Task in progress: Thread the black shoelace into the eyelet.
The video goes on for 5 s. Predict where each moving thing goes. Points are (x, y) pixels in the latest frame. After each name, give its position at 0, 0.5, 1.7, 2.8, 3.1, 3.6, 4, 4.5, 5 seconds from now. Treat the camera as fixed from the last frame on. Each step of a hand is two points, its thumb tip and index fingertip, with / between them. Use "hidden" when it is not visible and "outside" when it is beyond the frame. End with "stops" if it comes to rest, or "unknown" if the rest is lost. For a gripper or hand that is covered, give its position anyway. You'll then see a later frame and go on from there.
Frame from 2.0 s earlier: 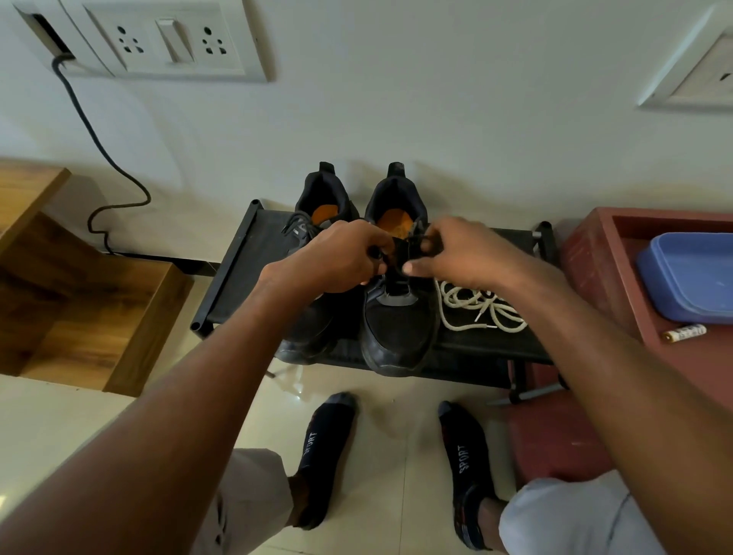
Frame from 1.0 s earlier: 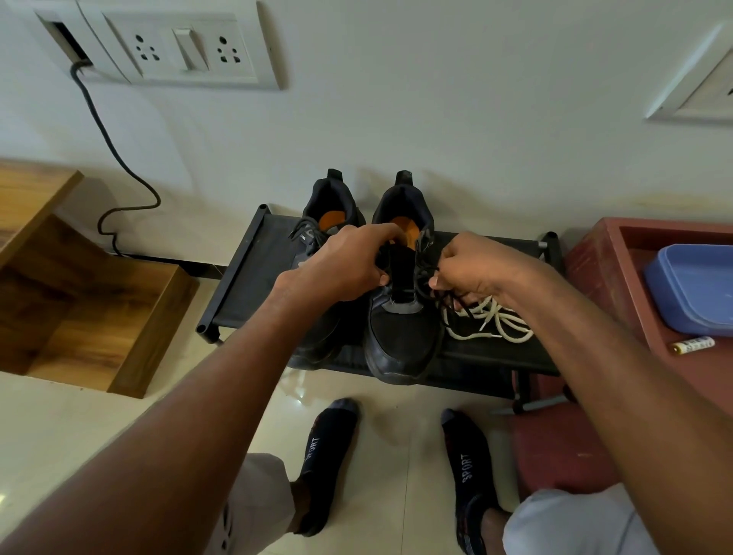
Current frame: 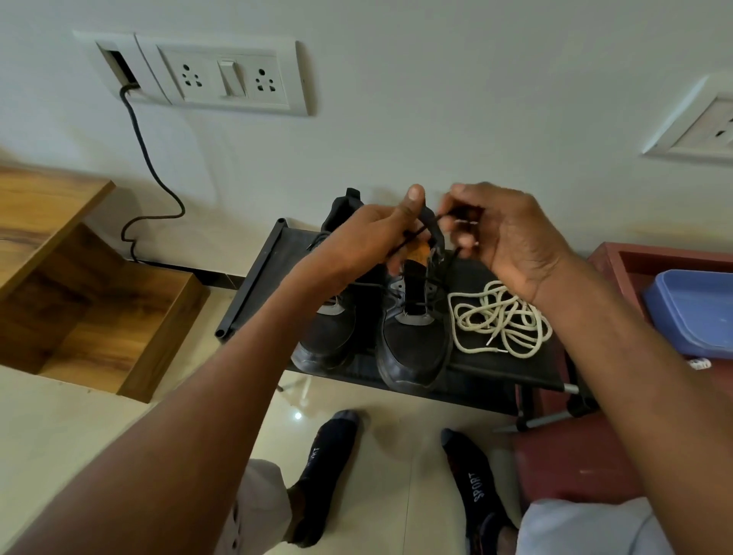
black shoelace: (424, 229) (417, 236) (414, 262) (403, 280) (400, 282) (397, 280) (392, 268) (396, 248) (397, 283)
left hand: (419, 190)/(419, 248) (406, 198)/(407, 202) (395, 251)/(410, 247) (376, 279)/(386, 253) (375, 280)/(383, 263) (394, 269)/(388, 265) (400, 240)/(385, 242) (376, 177)/(380, 197) (396, 269)/(385, 271)
right hand: (453, 194)/(440, 211) (419, 228)/(411, 236) (422, 268)/(414, 266) (406, 279)/(400, 271) (407, 283)/(397, 279) (410, 308)/(408, 268) (412, 324)/(410, 261) stops

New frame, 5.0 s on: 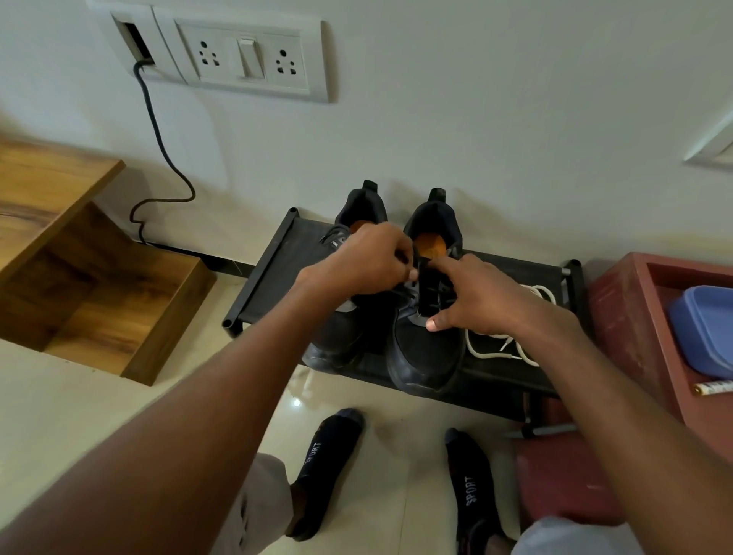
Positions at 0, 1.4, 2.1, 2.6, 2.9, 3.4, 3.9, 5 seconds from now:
black shoelace: (412, 284) (378, 244) (407, 285) (451, 276) (405, 287) (440, 285) (423, 295) (408, 286)
left hand: (413, 269)/(401, 270) (345, 157)/(350, 173) (357, 227)/(338, 229) (473, 162)/(473, 203) (431, 204)/(423, 226) (472, 217)/(466, 249) (408, 252)/(399, 260) (432, 263)/(432, 257)
right hand: (427, 328)/(429, 263) (374, 283)/(376, 268) (435, 283)/(449, 295) (504, 206)/(498, 209) (418, 304)/(454, 294) (449, 289)/(447, 287) (481, 263)/(475, 262) (455, 251)/(442, 249)

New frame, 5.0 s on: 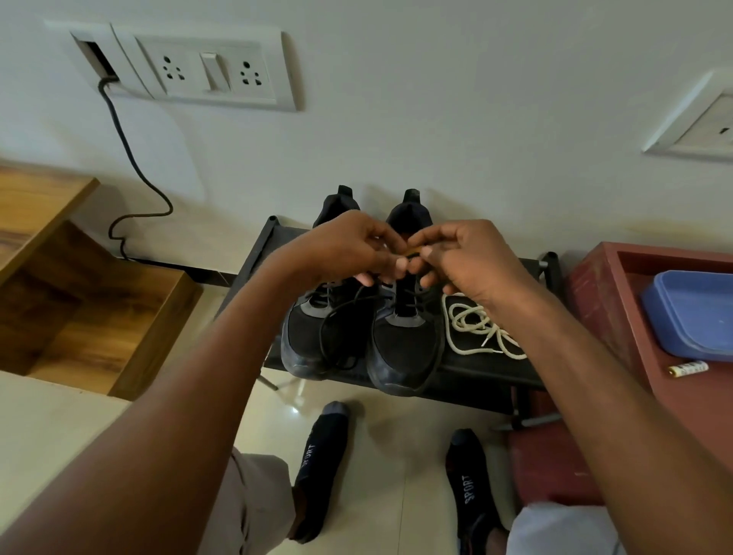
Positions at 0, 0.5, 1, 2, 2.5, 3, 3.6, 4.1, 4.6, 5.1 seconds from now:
black shoelace: (384, 288) (410, 267) (416, 276) (420, 288) (422, 290) (423, 293) (421, 289) (432, 262) (420, 289) (471, 219)
left hand: (405, 264)/(405, 258) (404, 260)/(404, 266) (402, 274)/(410, 271) (412, 284)/(412, 290) (401, 284)/(406, 281) (400, 281)/(403, 270) (401, 284)/(407, 290) (376, 266)/(408, 262) stops
right hand: (427, 251)/(415, 250) (445, 272)/(413, 245) (453, 277)/(414, 252) (442, 280)/(432, 237) (444, 280)/(433, 252) (451, 281)/(432, 267) (426, 291)/(426, 286) (459, 244)/(448, 254) (421, 298)/(437, 295) (499, 161)/(492, 174)

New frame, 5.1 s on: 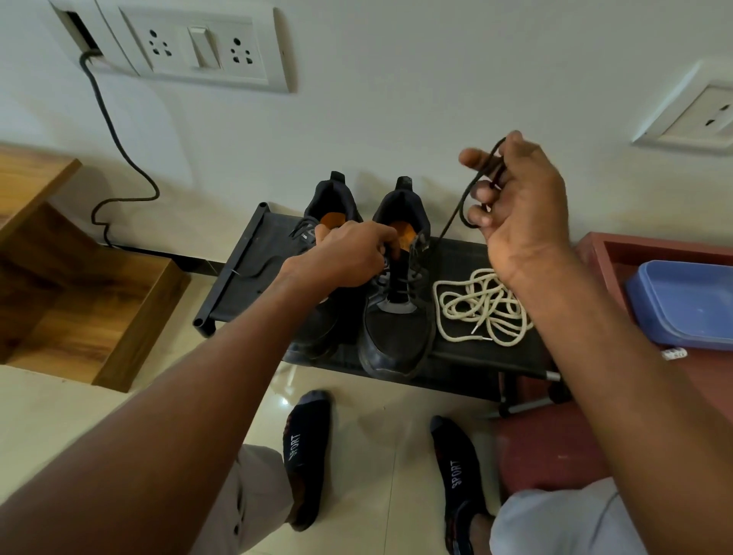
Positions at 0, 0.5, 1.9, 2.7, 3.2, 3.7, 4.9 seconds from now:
black shoelace: (464, 204) (417, 261) (407, 227) (401, 252) (399, 258) (397, 253) (390, 266)
left hand: (366, 250)/(399, 252) (382, 252)/(403, 252) (408, 192)/(407, 218) (374, 243)/(398, 238) (368, 252)/(394, 239) (368, 255)/(392, 239) (387, 258)/(378, 257)
right hand: (493, 146)/(486, 158) (408, 274)/(424, 276) (415, 217)/(412, 216) (407, 245)/(404, 247) (408, 256)/(407, 257) (405, 257)/(402, 260) (402, 264)/(394, 246)

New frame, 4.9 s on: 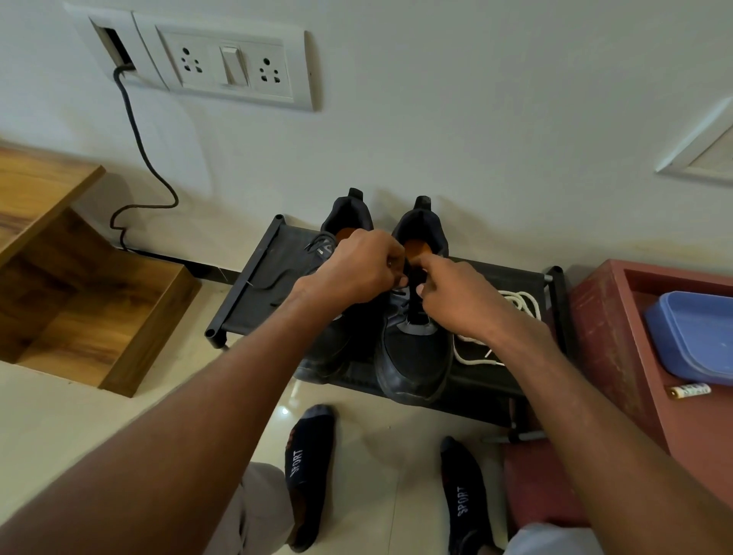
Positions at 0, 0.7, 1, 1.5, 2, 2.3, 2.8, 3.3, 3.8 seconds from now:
black shoelace: (405, 286) (379, 254) (402, 286) (379, 270) (405, 276) (389, 271) (398, 281) (411, 290) (408, 290)
left hand: (403, 278)/(394, 276) (414, 198)/(392, 212) (394, 284)/(380, 282) (399, 181)/(383, 203) (403, 258)/(391, 262) (383, 251)/(379, 253) (367, 250)/(353, 253) (347, 244)/(342, 239) (388, 242)/(386, 241)
right hand: (418, 285)/(410, 265) (446, 237)/(443, 229) (444, 246)/(434, 243) (440, 248)/(429, 249) (431, 265)/(423, 265) (401, 291)/(384, 278) (422, 286)/(430, 295) (469, 231)/(474, 230) (423, 305)/(440, 288)

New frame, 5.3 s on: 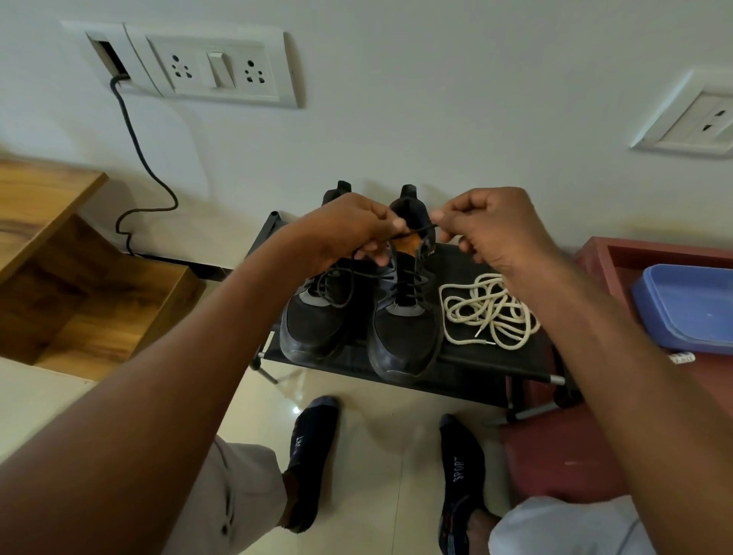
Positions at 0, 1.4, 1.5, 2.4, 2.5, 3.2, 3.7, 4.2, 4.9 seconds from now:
black shoelace: (415, 232) (420, 261) (419, 260) (418, 268) (419, 268) (425, 264) (440, 235) (423, 248) (416, 272)
left hand: (392, 227)/(392, 246) (401, 259)/(408, 258) (405, 261)/(413, 260) (414, 262)/(412, 254) (414, 264)/(410, 259) (392, 244)/(409, 249) (386, 235)/(404, 242) (387, 239)/(400, 247) (391, 257)/(398, 231)
right hand: (441, 214)/(444, 218) (446, 243)/(431, 241) (447, 244)/(432, 243) (444, 270)/(430, 263) (444, 270)/(429, 264) (443, 255)/(438, 265) (454, 214)/(457, 217) (434, 225)/(433, 225) (417, 274)/(428, 271)

